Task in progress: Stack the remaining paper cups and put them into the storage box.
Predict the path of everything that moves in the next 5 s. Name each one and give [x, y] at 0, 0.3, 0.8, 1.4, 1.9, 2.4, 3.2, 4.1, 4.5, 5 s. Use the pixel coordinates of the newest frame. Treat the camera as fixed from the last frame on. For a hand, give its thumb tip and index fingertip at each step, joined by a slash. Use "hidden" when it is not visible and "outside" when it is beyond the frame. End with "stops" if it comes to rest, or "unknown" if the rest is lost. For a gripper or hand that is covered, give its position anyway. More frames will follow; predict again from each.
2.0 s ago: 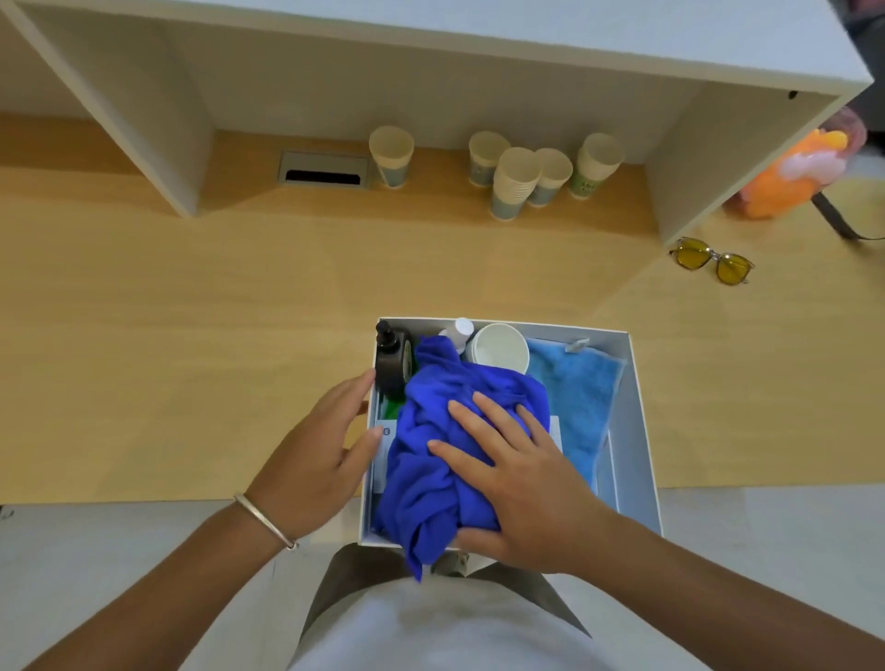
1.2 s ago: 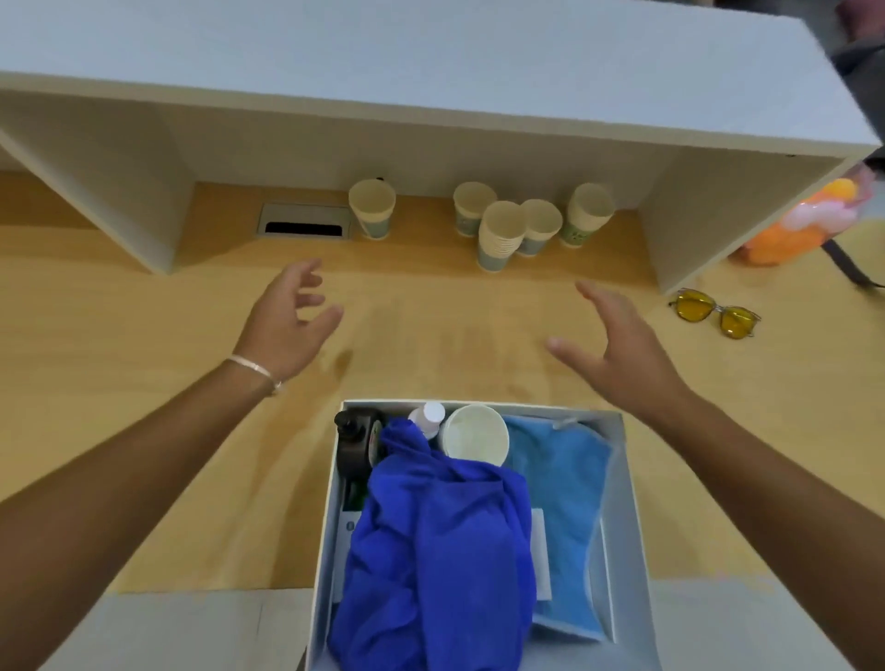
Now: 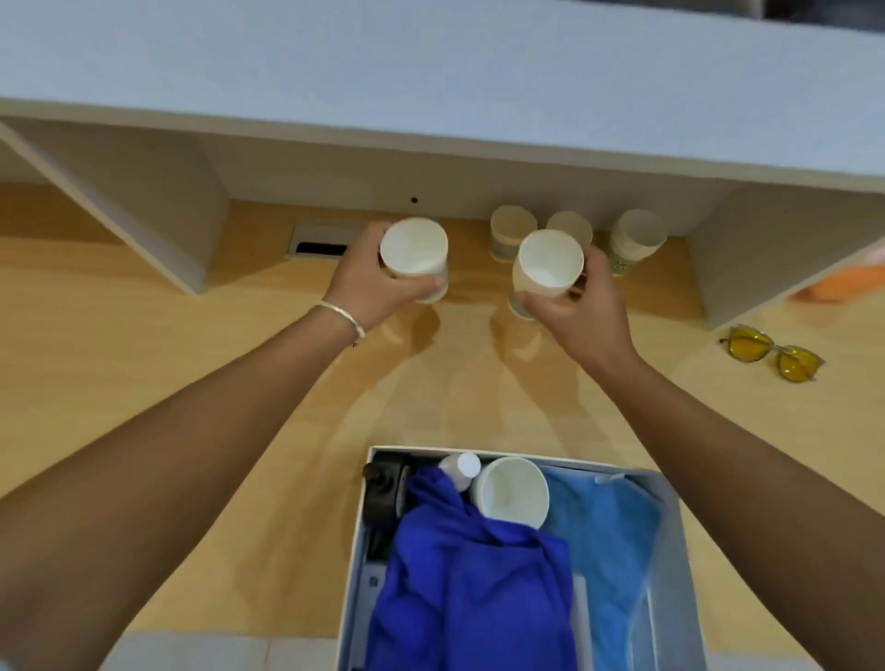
blue and white paper cup: [418, 257] [430, 273] [566, 421] [559, 478] [525, 498] stops
stack of blue and white paper cups: [543, 273] [549, 345] [556, 457] [539, 519] hidden hidden hidden hidden hidden hidden
blue and white paper cup: [510, 231] [510, 231] [510, 231] [510, 231] [510, 231] [510, 231] [518, 235] [544, 343] [557, 365] [562, 397]
blue and white paper cup: [568, 230] [568, 230] [568, 230] [568, 230] [568, 230] [568, 230] [564, 239] [621, 377] [566, 408] [563, 433]
left hand: [443, 280]/[408, 230] [464, 308]/[428, 212] [597, 490]/[580, 350] [569, 553]/[571, 413] [529, 555]/[533, 450] [521, 404]/[510, 330] [532, 251]/[519, 242] [573, 373]/[538, 295] [588, 407]/[551, 325] [598, 425]/[551, 340]
right hand: [517, 295]/[563, 246] [513, 379]/[564, 308] [521, 475]/[561, 393] [524, 531]/[561, 429] [540, 542]/[553, 450] [602, 408]/[605, 363] [558, 260]/[568, 240] [610, 423]/[651, 352] [547, 435]/[572, 375] [543, 433]/[564, 366]

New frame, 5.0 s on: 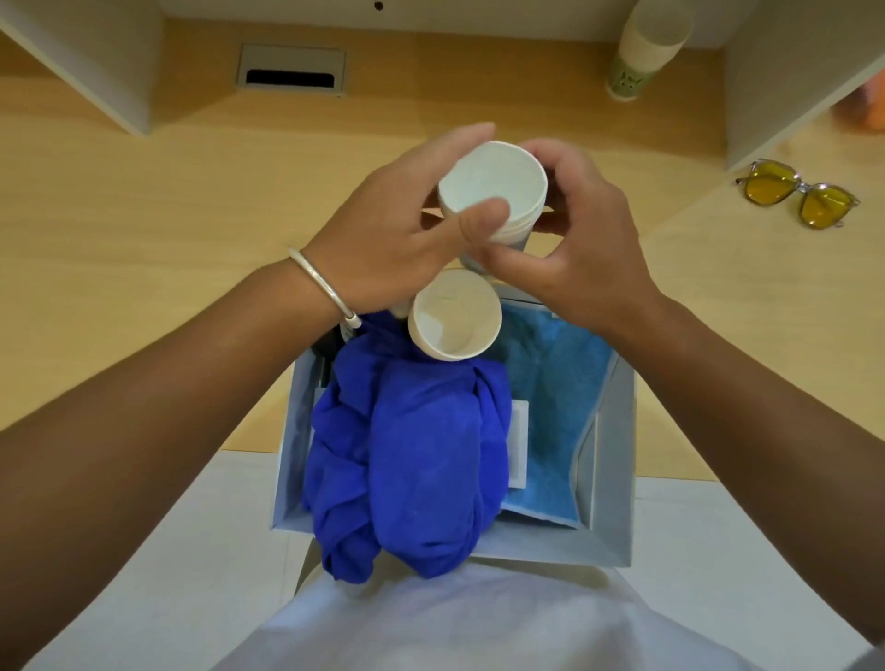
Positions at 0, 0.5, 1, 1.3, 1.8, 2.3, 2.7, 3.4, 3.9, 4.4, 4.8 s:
white storage box: [459, 426] [459, 426] [459, 426] [459, 426] [459, 426] [459, 426] [459, 426] [459, 426] [459, 426] [459, 426] [509, 405]
blue and white paper cup: [492, 190] [477, 294] [456, 309] [450, 309] [450, 309] [450, 309] [450, 309] hidden hidden hidden hidden
stack of green and white paper cups: [647, 48] [647, 48] [647, 48] [647, 48] [647, 48] [662, 46] [639, 69] [466, 286] [469, 303] [524, 270] [524, 270]
left hand: [517, 204]/[491, 129] [442, 272]/[470, 238] [431, 265]/[454, 261] [435, 252]/[448, 239] [605, 124]/[587, 47] [669, 79]/outside [662, 93]/[654, 7] [496, 366]/[491, 213] [489, 377]/[489, 238] [294, 396]/[270, 321] [347, 429]/[384, 355]
right hand: [471, 235]/[505, 159] [456, 345]/[480, 241] [445, 362]/[473, 263] [483, 349]/[495, 245] [647, 171]/[684, 117] [665, 166]/[691, 136] [655, 156]/[674, 122] [553, 263]/[570, 213] [552, 309]/[578, 243] [579, 382]/[594, 300] [670, 407]/[647, 330]

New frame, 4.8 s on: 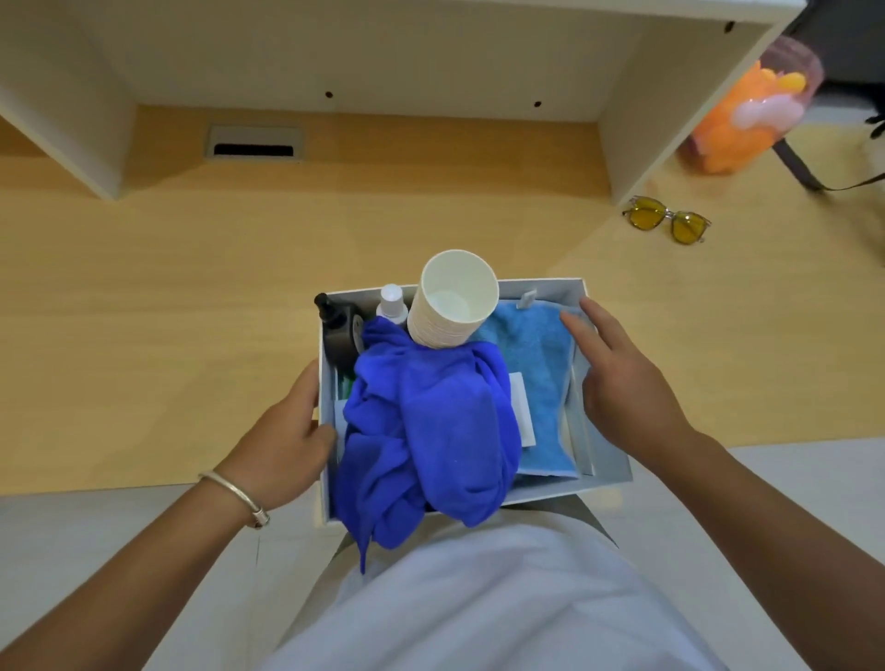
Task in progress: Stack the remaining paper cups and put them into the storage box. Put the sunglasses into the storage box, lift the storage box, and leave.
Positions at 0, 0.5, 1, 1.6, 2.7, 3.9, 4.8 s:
white storage box: [467, 396] [684, 369] [703, 364] [709, 362] [727, 358] [716, 352] [747, 445]
yellow-lens sunglasses: [666, 220] [666, 220] [666, 220] [646, 221] [718, 315] [680, 353] [680, 353]
left hand: [326, 425]/[355, 354] [626, 379]/[631, 314] [664, 368]/[656, 306] [655, 367]/[646, 305] [637, 368]/[681, 312] [644, 368]/[647, 307] [651, 500]/[669, 435]
right hand: [595, 378]/[566, 317] [777, 337]/[777, 285] [771, 216]/[761, 199] [674, 216]/[670, 214] [803, 318]/[804, 303] [826, 357]/[840, 285] outside/[867, 401]

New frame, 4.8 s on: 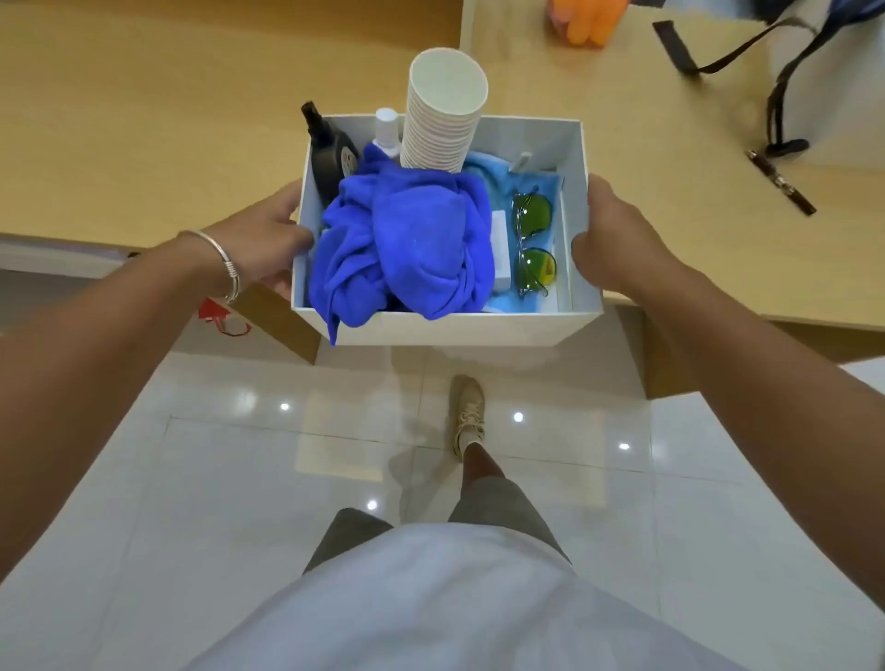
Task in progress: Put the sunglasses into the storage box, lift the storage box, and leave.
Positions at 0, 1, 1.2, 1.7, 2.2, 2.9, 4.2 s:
white storage box: [445, 228] [456, 471] [466, 458] [460, 423] [452, 404] [450, 362] [451, 348]
left hand: [309, 242]/[341, 187] [356, 485]/[370, 430] [382, 469]/[393, 423] [404, 424]/[411, 396] [406, 402]/[414, 379] [409, 355]/[413, 340] [415, 347]/[409, 337]
right hand: [586, 235]/[574, 194] [557, 492]/[556, 448] [550, 475]/[547, 444] [514, 434]/[516, 410] [494, 410]/[495, 394] [489, 364]/[491, 350] [481, 360]/[491, 345]

